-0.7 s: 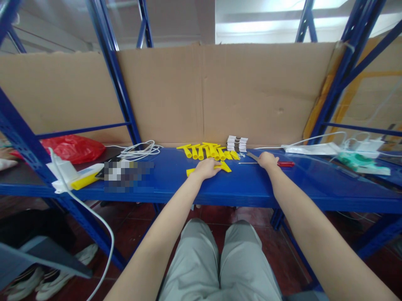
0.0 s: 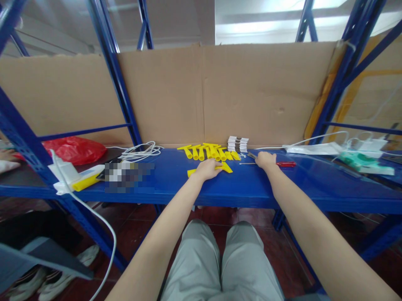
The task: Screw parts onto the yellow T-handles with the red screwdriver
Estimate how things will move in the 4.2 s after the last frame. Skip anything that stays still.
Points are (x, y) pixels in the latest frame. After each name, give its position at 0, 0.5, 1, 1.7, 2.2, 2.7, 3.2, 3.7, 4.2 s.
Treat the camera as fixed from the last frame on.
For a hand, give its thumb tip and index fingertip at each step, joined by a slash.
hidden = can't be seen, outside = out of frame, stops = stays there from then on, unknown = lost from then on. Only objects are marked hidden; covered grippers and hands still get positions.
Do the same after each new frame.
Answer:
metal scraper blade: (252, 156) (251, 151) (234, 162) (232, 163) (234, 163) (236, 164) (237, 163) (238, 158) (234, 165)
left hand: (222, 168)/(222, 165) (222, 168)/(222, 165) (223, 168)/(224, 164) (222, 167)/(229, 163) (223, 167)/(231, 164) (223, 167)/(231, 164) (223, 167)/(231, 164) (223, 167)/(229, 164) (222, 166)/(228, 162)
right hand: (258, 158)/(258, 158) (256, 153)/(253, 155) (235, 165)/(239, 167) (235, 168)/(236, 169) (233, 165)/(236, 167) (235, 163)/(238, 163) (237, 162)/(240, 161) (242, 154)/(244, 153) (234, 167)/(238, 167)

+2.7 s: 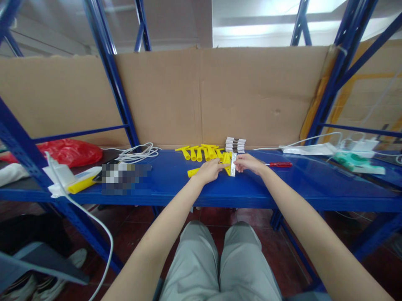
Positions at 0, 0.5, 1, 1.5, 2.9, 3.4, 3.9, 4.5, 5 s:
right hand: (232, 164)/(235, 164) (234, 163)/(237, 162) (239, 155)/(241, 154) (232, 168)/(235, 168) (229, 169)/(235, 171) (230, 161)/(235, 164) (230, 158)/(236, 161) (230, 161)/(237, 164) (229, 158)/(234, 163)

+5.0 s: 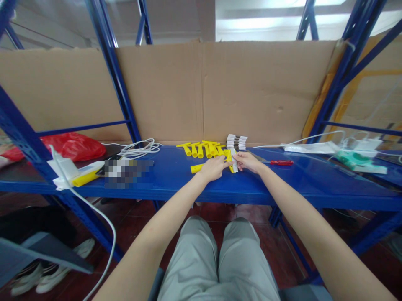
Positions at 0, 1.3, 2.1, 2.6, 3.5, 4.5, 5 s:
right hand: (230, 155)/(234, 160) (230, 167)/(234, 166) (227, 166)/(235, 167) (230, 155)/(235, 160) (232, 151)/(235, 158) (231, 158)/(229, 156) (238, 156)/(235, 154)

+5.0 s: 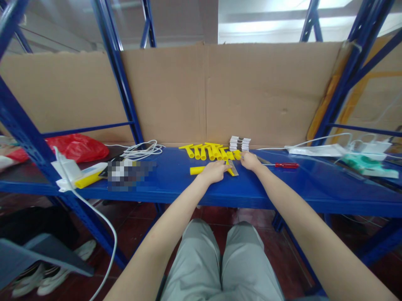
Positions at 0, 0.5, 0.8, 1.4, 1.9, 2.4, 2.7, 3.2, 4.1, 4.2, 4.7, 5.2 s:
yellow plastic clamp plate: (238, 155) (245, 147) (249, 145) (240, 154) (237, 160) (234, 162) (233, 166) stops
right hand: (241, 158)/(238, 157) (251, 148)/(249, 145) (251, 146)/(254, 140) (240, 151)/(244, 149) (236, 156)/(241, 152) (234, 159)/(237, 155) (232, 161)/(235, 157) (231, 163)/(234, 157) (232, 158)/(232, 158) (231, 158)/(233, 158) (248, 149)/(244, 151) (246, 160)/(239, 160)

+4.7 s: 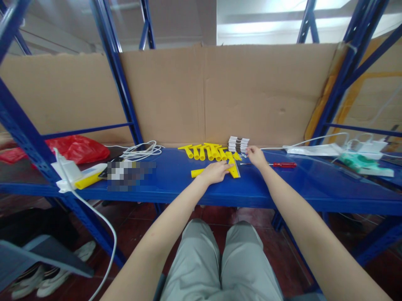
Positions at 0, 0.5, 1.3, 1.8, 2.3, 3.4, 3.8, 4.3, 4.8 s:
right hand: (246, 149)/(242, 151) (244, 160)/(238, 160) (245, 161)/(243, 162) (241, 160)/(243, 162) (233, 160)/(235, 161) (232, 160)/(231, 155) (229, 162)/(228, 155) (230, 165)/(226, 156) (228, 164)/(225, 157)

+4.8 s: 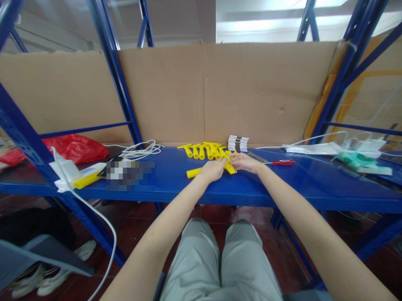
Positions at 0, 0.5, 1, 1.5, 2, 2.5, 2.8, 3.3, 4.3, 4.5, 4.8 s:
yellow T-handle: (210, 169) (210, 168) (210, 168) (210, 169) (210, 169) (210, 169) (209, 167) (214, 158) (216, 172) stops
yellow plastic clamp plate: (229, 166) (229, 162) (230, 164) (230, 165) (230, 165) (230, 165) (229, 161) (220, 141) (223, 158) stops
left hand: (222, 167)/(226, 160) (221, 165)/(227, 160) (222, 166)/(228, 162) (223, 167)/(228, 162) (222, 167)/(229, 162) (222, 167)/(228, 163) (222, 164)/(227, 158) (223, 148)/(225, 146) (225, 162)/(227, 160) stops
right hand: (227, 163)/(225, 156) (240, 152)/(239, 152) (249, 158)/(243, 156) (248, 159)/(243, 156) (249, 160)/(248, 160) (245, 160)/(248, 157) (246, 157)/(247, 156) (245, 155)/(244, 156) (232, 154)/(234, 157) (229, 157)/(232, 160) (229, 159)/(231, 161)

